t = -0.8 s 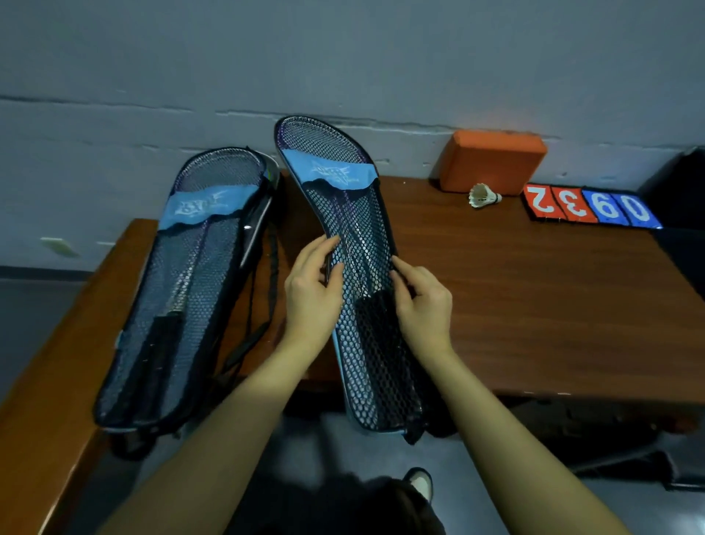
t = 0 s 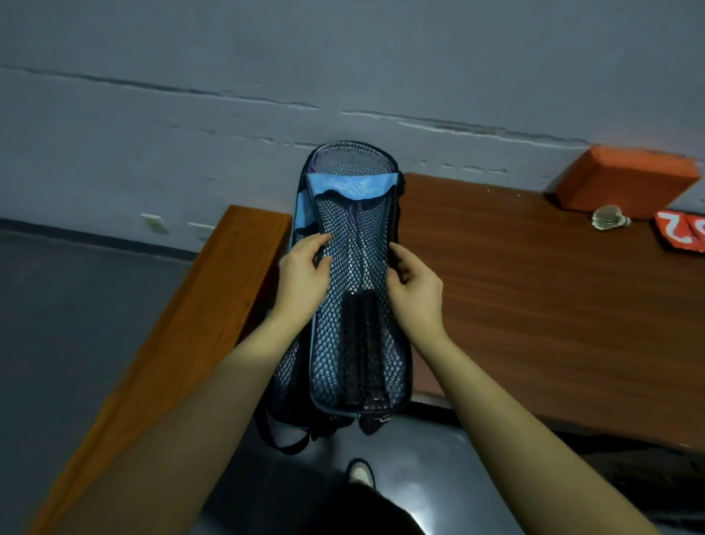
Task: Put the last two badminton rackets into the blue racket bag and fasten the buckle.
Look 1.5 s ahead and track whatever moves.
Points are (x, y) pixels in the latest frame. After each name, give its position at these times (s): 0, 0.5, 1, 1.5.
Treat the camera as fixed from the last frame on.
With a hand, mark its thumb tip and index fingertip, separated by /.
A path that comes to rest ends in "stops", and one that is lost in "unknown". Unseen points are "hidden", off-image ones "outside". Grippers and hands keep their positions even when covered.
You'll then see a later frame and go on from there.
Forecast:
blue and black mesh racket bag: (355, 274) (316, 272) (320, 275) (320, 280)
left hand: (330, 256)/(328, 232) (291, 267)/(285, 244) (296, 294)/(289, 273) (306, 307)/(298, 278)
right hand: (390, 267)/(390, 241) (348, 272)/(352, 253) (351, 296)/(360, 280) (343, 308)/(354, 289)

